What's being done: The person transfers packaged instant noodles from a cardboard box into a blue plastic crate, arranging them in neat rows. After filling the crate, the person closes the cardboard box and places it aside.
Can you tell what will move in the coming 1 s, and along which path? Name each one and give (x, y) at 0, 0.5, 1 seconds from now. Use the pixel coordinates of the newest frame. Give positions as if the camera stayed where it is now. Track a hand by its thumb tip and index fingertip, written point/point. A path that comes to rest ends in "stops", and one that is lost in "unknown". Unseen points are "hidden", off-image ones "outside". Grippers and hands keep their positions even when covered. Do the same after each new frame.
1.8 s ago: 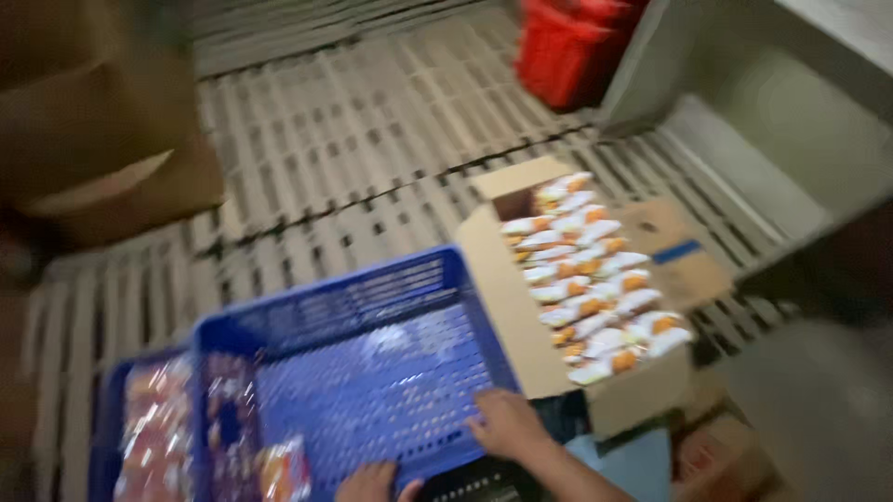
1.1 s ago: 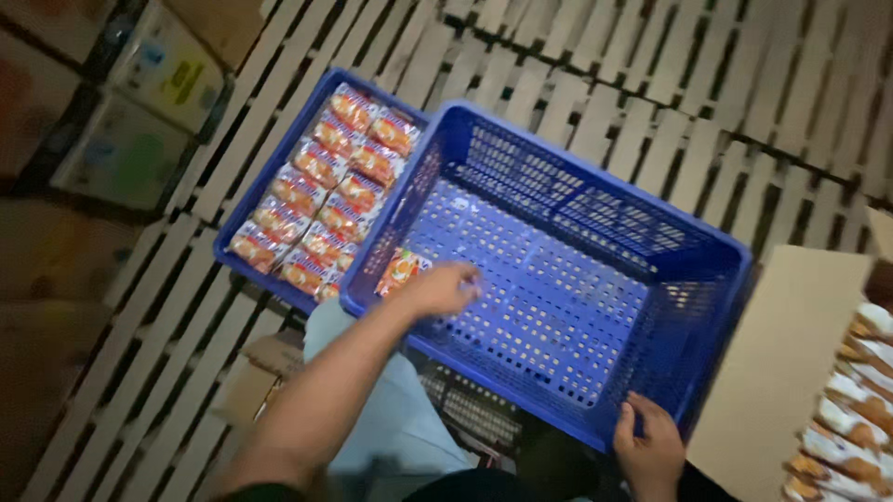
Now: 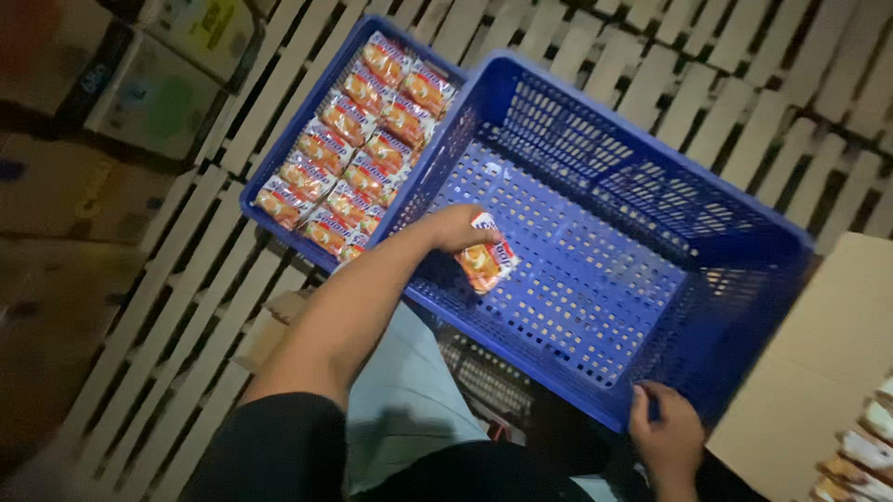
empty blue plastic crate: (579, 244) (579, 265) (579, 265)
Sedaap instant noodle packet: (486, 257) (591, 346) (630, 429)
left hand: (503, 245)/(483, 237) (562, 303)/(572, 301) (627, 385)/(640, 370)
right hand: (640, 398)/(647, 388) (670, 386)/(627, 357) (714, 441)/(683, 389)

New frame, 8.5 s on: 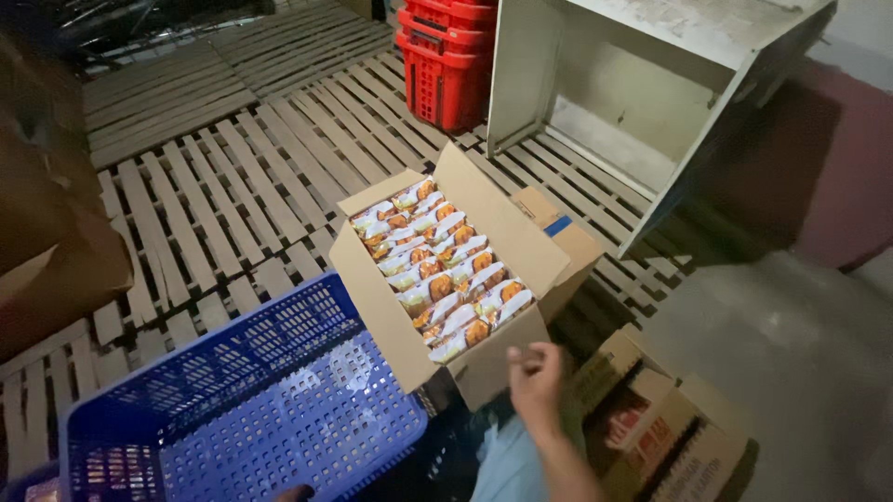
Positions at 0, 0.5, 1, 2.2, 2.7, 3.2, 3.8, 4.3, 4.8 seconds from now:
cardboard noodle box with red-striped tape: (444, 272) (436, 274) (434, 279) (451, 286) (452, 289) (451, 289) (447, 286) (465, 288) (467, 290)
right hand: (508, 356)/(532, 353) (443, 351)/(477, 348) (438, 361)/(495, 355) (589, 330)/(602, 335) (524, 314)/(535, 306) (514, 308)/(529, 284) (511, 311)/(527, 287) (518, 315)/(522, 306) (547, 403)/(530, 344)

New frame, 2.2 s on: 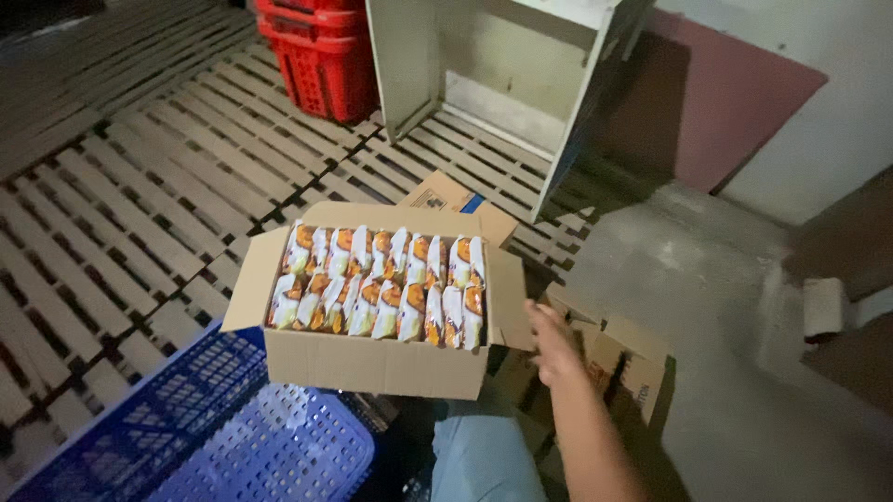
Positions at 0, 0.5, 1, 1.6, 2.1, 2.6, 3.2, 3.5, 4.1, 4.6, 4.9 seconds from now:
cardboard noodle box with red-striped tape: (380, 293) (382, 295) (381, 296) (376, 294) (395, 292) (396, 295) (399, 292) (400, 288) (394, 282) (410, 296) (395, 313)
right hand: (526, 306)/(539, 306) (461, 303)/(471, 292) (450, 301)/(461, 272) (448, 304)/(460, 275) (455, 306)/(457, 296) (500, 385)/(472, 333) (483, 338)/(484, 325) (476, 325)/(505, 284) (471, 278)/(483, 253) (466, 335)/(489, 309) (483, 366)/(474, 336)

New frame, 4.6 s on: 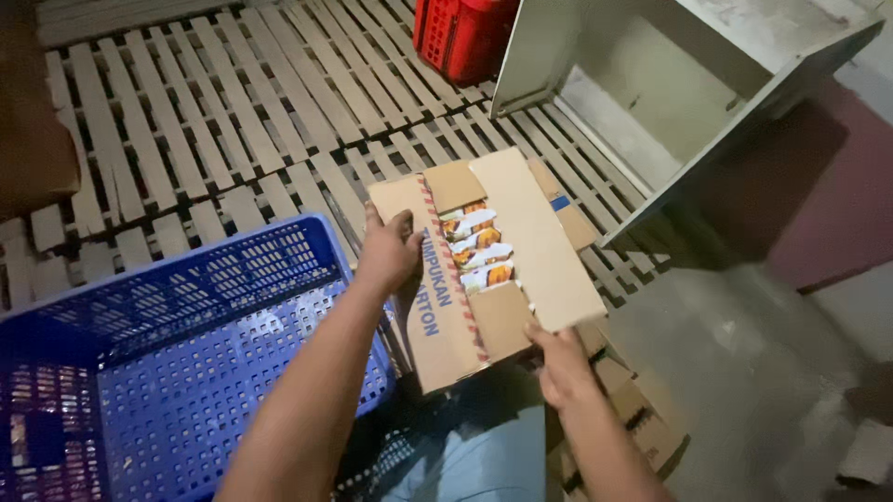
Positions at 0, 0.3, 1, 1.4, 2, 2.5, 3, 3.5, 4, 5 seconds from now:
cardboard noodle box with red-striped tape: (474, 265) (459, 274) (450, 276) (458, 269) (455, 282) (464, 292) (302, 312) (403, 313) outside outside
left hand: (421, 244)/(412, 224) (440, 289)/(413, 252) (441, 296)/(393, 273) (440, 291)/(410, 266) (438, 292)/(396, 261) (421, 318)/(383, 264) (235, 391)/(133, 308) (367, 342)/(314, 292) outside outside
right hand: (515, 322)/(542, 307) (518, 357)/(520, 326) (465, 318)/(522, 264) (474, 293)/(502, 268) (479, 294)/(489, 255) (504, 319)/(502, 264) (395, 341)/(394, 255) (444, 346)/(455, 283) outside outside

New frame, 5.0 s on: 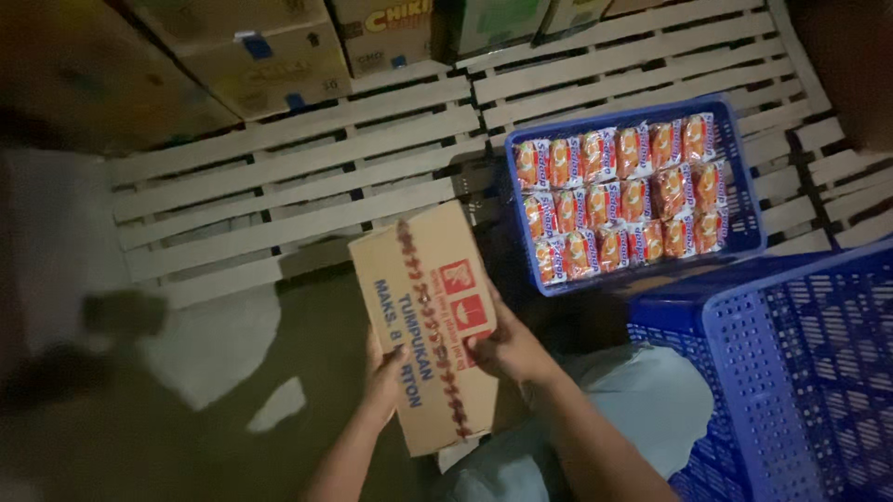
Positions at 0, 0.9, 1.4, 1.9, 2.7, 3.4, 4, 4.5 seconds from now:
empty blue plastic crate: (816, 383) (816, 383) (816, 383) (816, 383) (816, 383) (816, 383) (737, 368) (698, 366)
cardboard noodle box with red-striped tape: (435, 328) (450, 316) (457, 307) (457, 313) (448, 314) (476, 327) (559, 305) (559, 305)
left hand: (404, 354)/(374, 327) (429, 340)/(397, 315) (434, 335)/(400, 311) (441, 338)/(402, 320) (432, 328)/(389, 318) (488, 339)/(474, 296) (729, 481)/(745, 447) (697, 478)/(702, 465)
right hand: (470, 347)/(467, 286) (483, 330)/(494, 292) (496, 322)/(500, 291) (500, 330)/(507, 329) (482, 343)/(498, 305) outside outside outside

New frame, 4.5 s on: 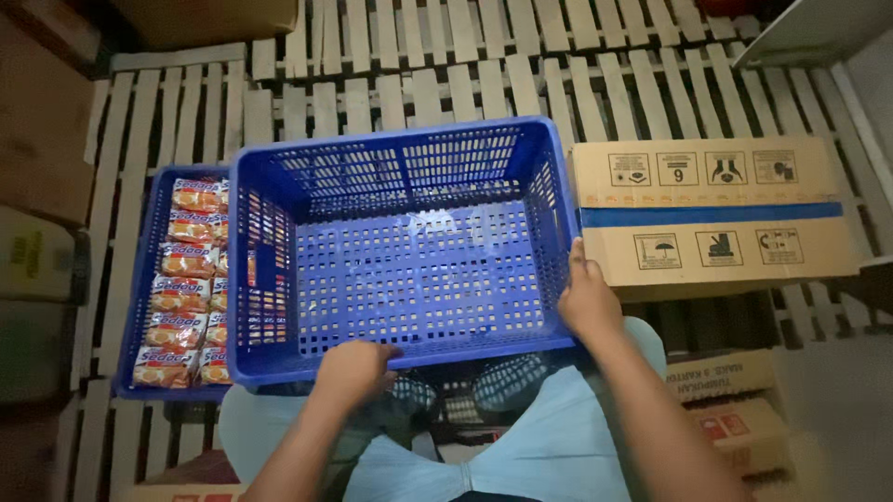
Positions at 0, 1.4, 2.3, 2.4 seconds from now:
empty blue plastic crate: (405, 251) (405, 238) (413, 98) (416, 114)
left hand: (392, 381)/(397, 359) (295, 322)/(245, 297) (256, 168)/(247, 170) (268, 159)/(259, 160)
right hand: (573, 297)/(580, 248) (568, 289)/(587, 253) (556, 129)/(578, 113) (553, 130)/(568, 127)

